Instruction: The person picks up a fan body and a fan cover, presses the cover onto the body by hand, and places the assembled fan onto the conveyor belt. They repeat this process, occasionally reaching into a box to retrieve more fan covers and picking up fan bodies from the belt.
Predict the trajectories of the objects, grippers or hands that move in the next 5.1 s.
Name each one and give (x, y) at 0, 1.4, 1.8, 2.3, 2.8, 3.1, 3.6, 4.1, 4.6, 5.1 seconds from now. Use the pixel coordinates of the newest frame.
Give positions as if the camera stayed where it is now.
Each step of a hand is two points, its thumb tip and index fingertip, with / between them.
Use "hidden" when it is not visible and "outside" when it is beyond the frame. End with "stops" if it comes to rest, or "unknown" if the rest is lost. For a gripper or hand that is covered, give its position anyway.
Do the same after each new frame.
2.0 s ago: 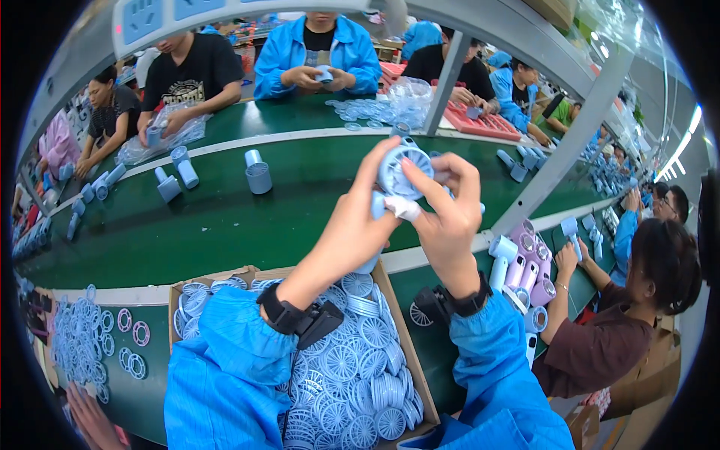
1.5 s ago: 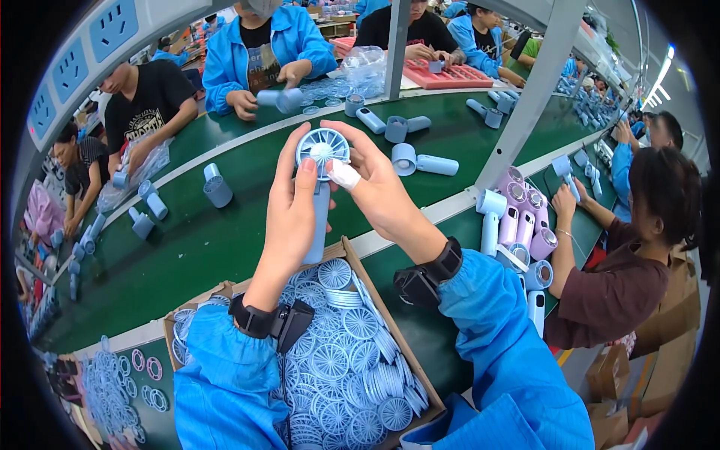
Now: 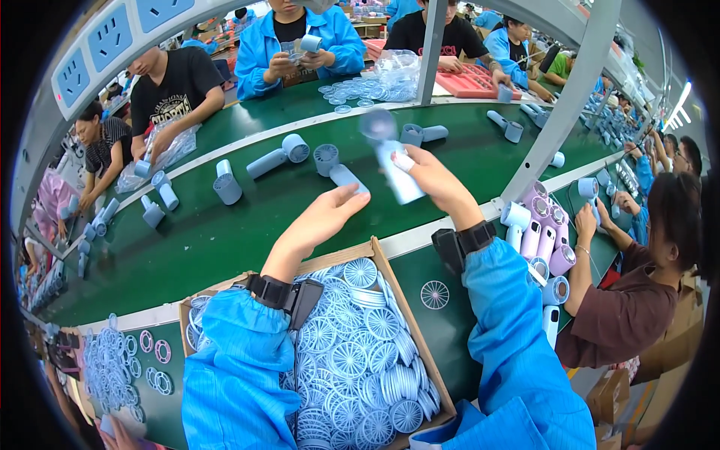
light blue handheld fan body: (390, 155) (315, 178) (328, 165) (335, 167) (328, 165) (369, 187) (372, 183) stops
round blue spoked fan cover: hidden (336, 259) (377, 162) (385, 156) (388, 160) (379, 164) (385, 158) (384, 159) (384, 160) (389, 153)
left hand: (363, 197)/(362, 183) (333, 159)/(306, 146) (360, 164)/(302, 119) (373, 179)/(301, 124) (367, 166)/(304, 117) (383, 185)/(355, 121) (380, 191)/(361, 124) (381, 196)/(364, 124) (381, 196)/(365, 128) (382, 181)/(366, 131)
right hand: (395, 166)/(391, 156) (360, 256)/(353, 244) (382, 171)/(389, 150) (379, 184)/(382, 158) (382, 183)/(381, 155) (376, 194)/(376, 156) (381, 189)/(382, 153) (378, 188)/(382, 157) (379, 189)/(381, 158) (393, 159)/(388, 122)

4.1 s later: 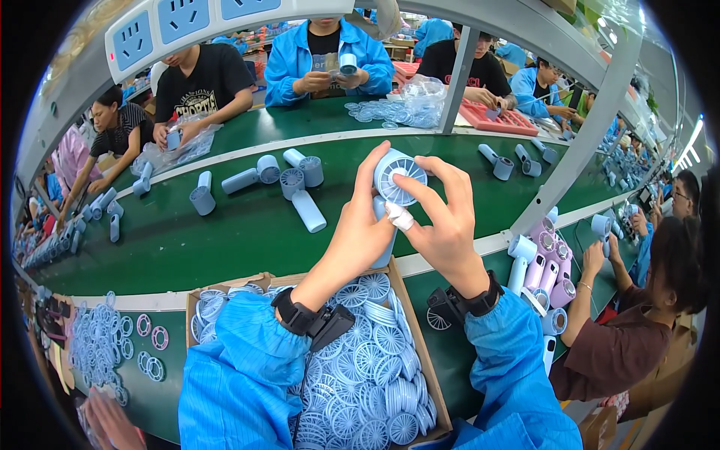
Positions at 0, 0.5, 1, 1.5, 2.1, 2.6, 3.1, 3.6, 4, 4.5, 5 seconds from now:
light blue handheld fan body: (386, 202) (386, 203) (385, 200) (392, 201) (356, 183) (359, 198) (358, 188) (375, 203) stops
left hand: (394, 216)/(386, 145) (394, 216)/(386, 149) (398, 201)/(387, 152) (388, 183)/(389, 150) (391, 200)/(318, 136) (401, 216)/(319, 147) (392, 193)/(332, 136) (392, 210)/(367, 149) (394, 209)/(371, 149) (389, 215)/(372, 149) (386, 215)/(375, 151)
right hand: (393, 208)/(401, 179) (394, 209)/(400, 179) (410, 182)/(408, 146) (402, 192)/(406, 155) (401, 199)/(412, 177) (390, 211)/(408, 187) (400, 205)/(414, 166) (391, 219)/(390, 183) (395, 218)/(391, 183) (394, 216)/(389, 188) (395, 215)/(387, 189)

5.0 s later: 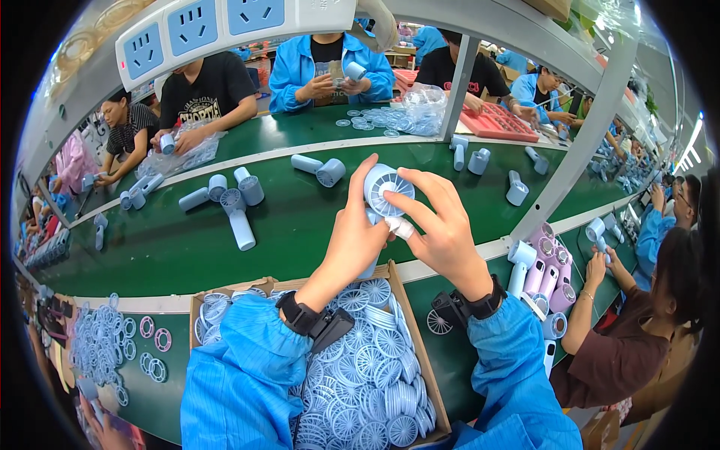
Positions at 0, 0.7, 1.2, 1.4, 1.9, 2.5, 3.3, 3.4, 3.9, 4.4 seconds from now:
light blue handheld fan body: (377, 209) (382, 213) (388, 213) (395, 213) (397, 215) (392, 219) (328, 217) (303, 205) (256, 209) (256, 209)
round blue spoked fan cover: (393, 193) (393, 198) (423, 195) (430, 195) (429, 199) (411, 205) (319, 198) (284, 208) (245, 219) (245, 219)
light blue handheld fan body: (516, 189) (516, 189) (516, 189) (516, 189) (516, 189) (516, 189) (516, 189) (516, 189) (466, 197) (276, 217)
left hand: (388, 221)/(377, 160) (405, 220)/(386, 165) (406, 219)/(387, 166) (408, 221)/(391, 167) (408, 221)/(397, 169) (387, 196)/(398, 172) (338, 202)/(319, 189) (333, 211)/(318, 192) (372, 232)/(377, 223) (352, 196)/(336, 179)
right hand: (396, 221)/(389, 196) (401, 213)/(390, 197) (403, 202)/(398, 164) (411, 198)/(399, 169) (415, 197)/(406, 175) (420, 186)/(400, 174) (444, 195)/(436, 195) (468, 192)/(467, 188) (478, 198)/(489, 190) (382, 222)/(366, 212)

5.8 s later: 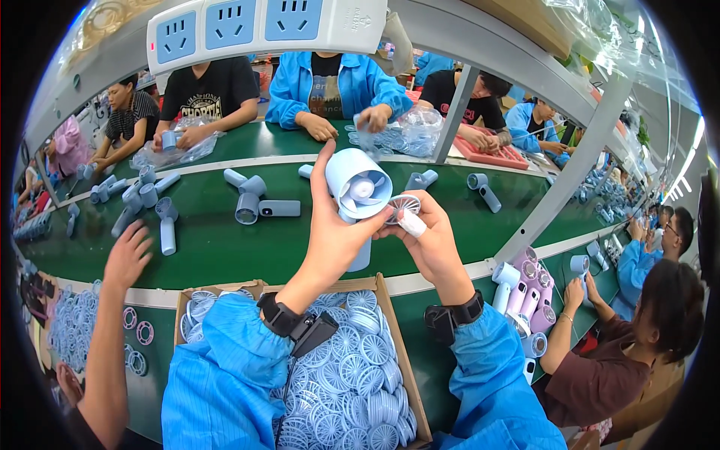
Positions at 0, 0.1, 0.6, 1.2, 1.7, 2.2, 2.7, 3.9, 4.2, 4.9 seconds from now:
light blue handheld fan body: (358, 197) (356, 198) (364, 202) (347, 201) (354, 200) (364, 215) (359, 216) stops
round blue spoked fan cover: (403, 209) (402, 210) (404, 218) (394, 215) (404, 216) (388, 206) stops
left hand: (389, 209)/(333, 144) (393, 211)/(331, 147) (395, 213)/(345, 148) (385, 211)/(333, 166) (391, 214)/(332, 152) (386, 226)/(355, 171) (387, 229)/(361, 173) (390, 233)/(369, 177) stops
right hand: (400, 213)/(393, 199) (400, 214)/(393, 201) (416, 205)/(395, 203) (395, 208)/(384, 203) (428, 208)/(392, 201) (379, 231)/(382, 207) (379, 231)/(381, 206) (380, 233)/(385, 217) stops

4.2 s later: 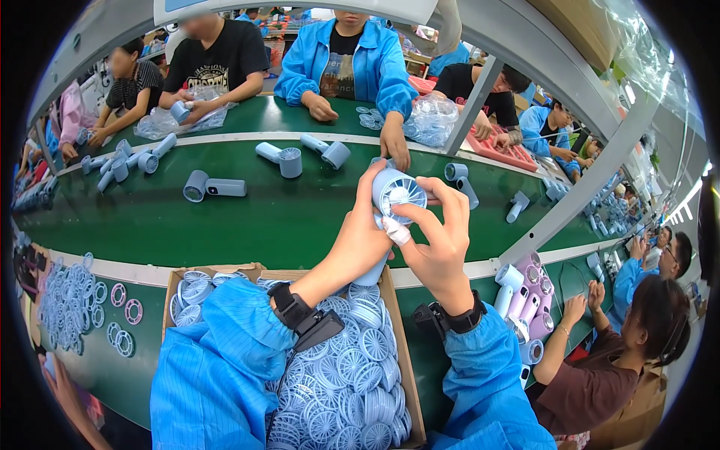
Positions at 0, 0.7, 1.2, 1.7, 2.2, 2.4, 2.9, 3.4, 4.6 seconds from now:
light blue handheld fan body: (387, 214) (387, 213) (386, 213) (386, 214) (387, 216) (388, 217) (394, 218) (400, 210) (410, 207)
round blue spoked fan cover: (403, 199) (404, 198) (403, 198) (404, 199) (404, 199) (407, 198) (414, 202) (418, 192) (425, 178)
left hand: (403, 226)/(384, 163) (404, 226)/(385, 161) (401, 224)/(385, 161) (403, 226)/(388, 160) (403, 231)/(393, 164) (407, 228)/(396, 164) (408, 209)/(401, 166) (431, 216)/(425, 159) outside
right hand: (391, 224)/(398, 208) (391, 224)/(398, 204) (389, 223)/(397, 205) (391, 227)/(401, 212) (393, 225)/(401, 214) (400, 224)/(404, 202) (415, 212)/(411, 170) (421, 196)/(418, 174) (428, 186)/(431, 155)

